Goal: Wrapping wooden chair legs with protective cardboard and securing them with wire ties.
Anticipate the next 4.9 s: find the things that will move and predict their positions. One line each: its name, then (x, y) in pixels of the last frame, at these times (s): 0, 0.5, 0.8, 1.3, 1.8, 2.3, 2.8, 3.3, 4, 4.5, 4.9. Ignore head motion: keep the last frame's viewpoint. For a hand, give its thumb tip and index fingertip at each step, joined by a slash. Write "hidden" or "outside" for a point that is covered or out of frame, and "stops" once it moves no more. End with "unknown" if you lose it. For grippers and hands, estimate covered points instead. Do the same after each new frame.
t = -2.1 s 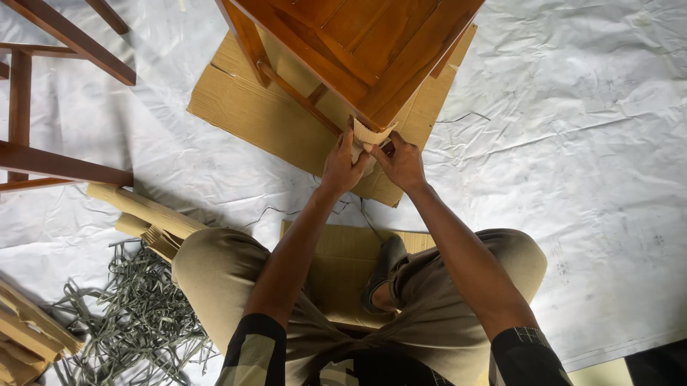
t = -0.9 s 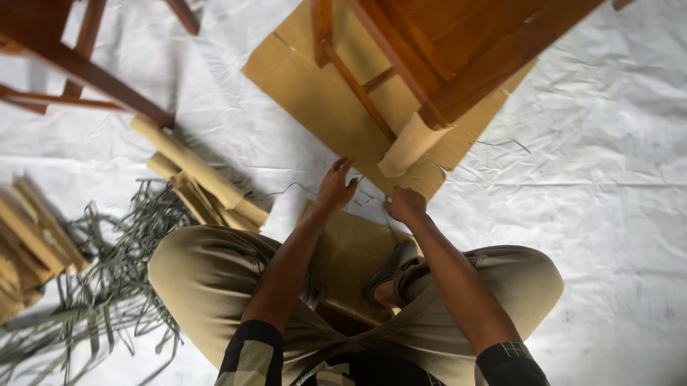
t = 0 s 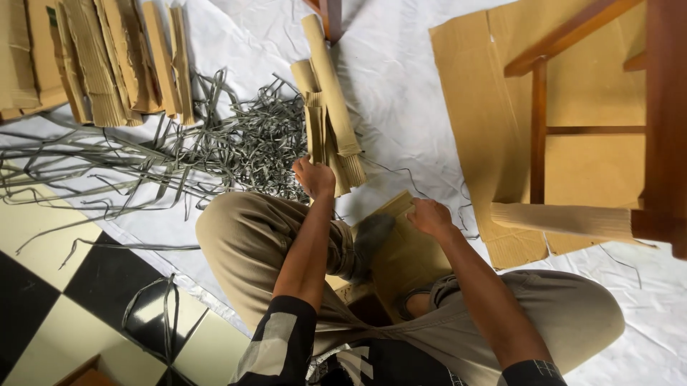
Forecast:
grey tie strip: hidden (303, 162) (351, 145) (490, 190) (520, 243) (606, 283) (587, 249) (617, 258) (610, 241) (608, 231) (607, 229)
corrugated cardboard sleeve: (562, 220) (562, 220) (562, 220) (562, 220) (562, 220) (577, 212) (587, 217) (592, 218) (604, 221) (602, 226) (607, 233)
thin dark looped tie: hidden hidden hidden (453, 197) (472, 230) (498, 245) stops
left hand: (317, 164)/(310, 158) (308, 159)/(306, 153) (368, 138)/(360, 133) (454, 212)/(457, 208) (462, 221)/(464, 202) (584, 222)/(600, 183) (606, 235)/(607, 202) (609, 238)/(612, 203) (602, 236)/(623, 197) (609, 192)/(602, 187) (607, 193)/(591, 198)
right hand: (409, 213)/(413, 203) (406, 210)/(411, 201) (413, 194)/(414, 186) (497, 186)/(488, 184) (524, 231)/(517, 230) (611, 272)/(611, 260) (592, 239)/(610, 223) (659, 246)/(670, 237) (604, 225)/(626, 217) (603, 226)/(622, 216) (609, 225)/(626, 221)

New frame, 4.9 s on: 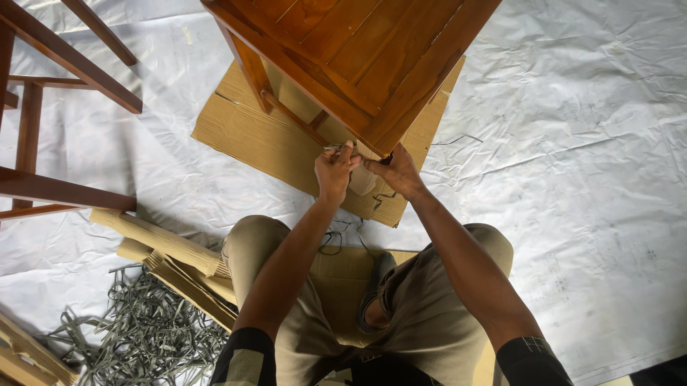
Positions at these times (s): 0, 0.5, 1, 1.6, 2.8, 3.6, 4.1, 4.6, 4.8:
left hand: (349, 144)/(352, 152) (350, 158)/(351, 163) (364, 162)/(360, 161) (360, 166)/(358, 163) (365, 176)/(364, 174) (363, 165)/(363, 164) (373, 169)/(372, 168) (368, 176)/(370, 173) (368, 177)/(371, 175)
right hand: (363, 164)/(374, 148) (362, 159)/(386, 148) (369, 164)/(389, 150) (372, 166)/(386, 155) (379, 167)/(380, 164) (376, 163)/(377, 161) (374, 168)/(375, 165) (376, 170)/(376, 162) (369, 166)/(375, 167)

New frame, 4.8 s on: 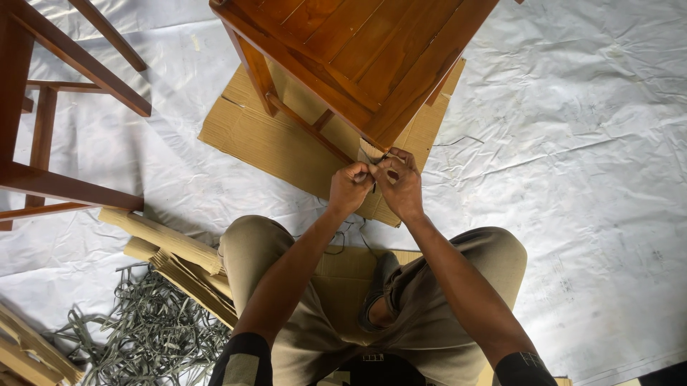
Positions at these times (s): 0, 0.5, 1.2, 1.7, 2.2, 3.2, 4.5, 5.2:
left hand: (371, 178)/(374, 176) (368, 181)/(371, 174) (372, 175)/(374, 172) (367, 176)/(371, 174) (360, 171)/(359, 177) (361, 154)/(375, 163) (353, 162)/(351, 169) (353, 173)/(369, 162)
right hand: (373, 167)/(378, 168) (379, 164)/(380, 163) (381, 178)/(383, 177) (379, 177)/(373, 165) (378, 170)/(373, 169) (375, 171)/(374, 176) (389, 165)/(385, 164) (388, 167)/(381, 163)

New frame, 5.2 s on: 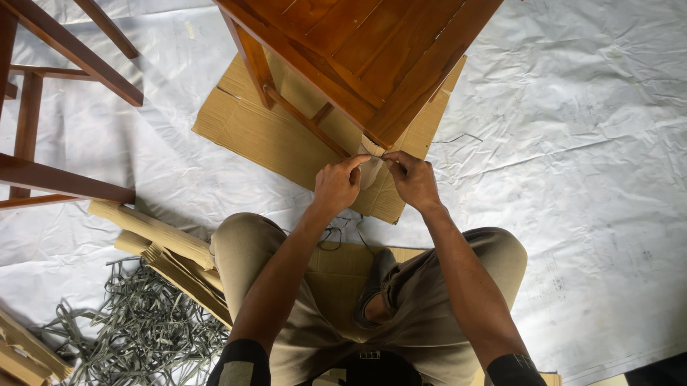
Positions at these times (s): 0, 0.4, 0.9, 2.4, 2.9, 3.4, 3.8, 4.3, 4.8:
left hand: (355, 170)/(371, 159) (354, 172)/(372, 160) (352, 169)/(370, 158) (361, 169)/(369, 163) (365, 171)/(365, 169) (375, 174)/(376, 172) (376, 178)/(379, 170) (370, 178)/(371, 170) (368, 173)/(368, 173)
right hand: (391, 165)/(384, 161) (390, 166)/(383, 161) (393, 166)/(383, 162) (394, 169)/(385, 162) (393, 169)/(387, 165) (380, 183)/(372, 183) (388, 168)/(386, 170) (379, 167)/(379, 170) (380, 171)/(373, 167)

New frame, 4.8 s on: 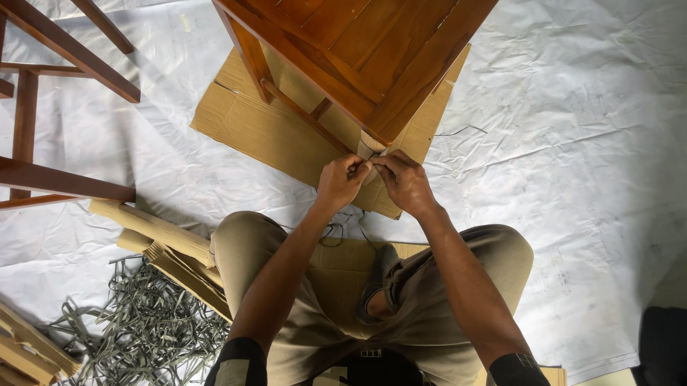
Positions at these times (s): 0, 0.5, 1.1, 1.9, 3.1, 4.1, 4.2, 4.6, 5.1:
left hand: (367, 168)/(367, 168) (371, 157)/(371, 162) (370, 158)/(373, 162) (366, 165)/(370, 163) (359, 153)/(362, 151) (369, 157)/(365, 156) (368, 156)/(366, 156) (366, 155)/(366, 155) (370, 158)/(359, 156)
right hand: (380, 166)/(372, 162) (374, 164)/(372, 161) (379, 161)/(378, 160) (377, 165)/(373, 163) (392, 159)/(393, 156) (389, 171)/(387, 170) (392, 172)/(389, 171) (388, 175)/(387, 175) (379, 180)/(379, 178)

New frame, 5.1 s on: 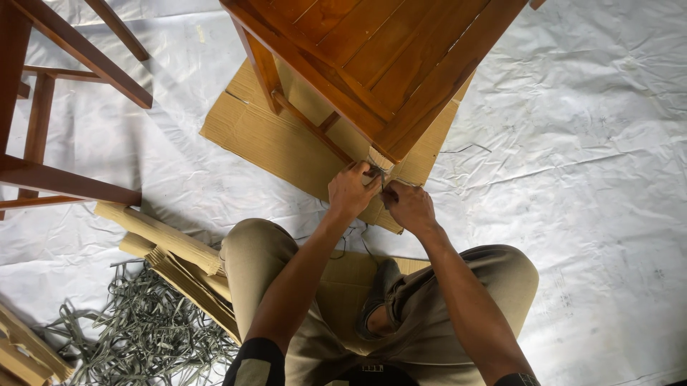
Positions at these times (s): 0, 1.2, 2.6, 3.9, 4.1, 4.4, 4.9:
grey tie strip: hidden hidden hidden hidden (202, 322) (196, 304) (290, 239)
left hand: (379, 177)/(369, 175) (335, 228)/(331, 223) (275, 270)/(272, 268) (217, 313)/(211, 313) (224, 312)/(218, 311) (215, 291)/(212, 290) (293, 231)/(291, 227)
right hand: (386, 199)/(387, 197) (342, 236)/(347, 241) (301, 264)/(315, 265) (298, 283)/(302, 277) (297, 280)/(302, 275) (297, 277)/(304, 273) (290, 251)/(285, 242)

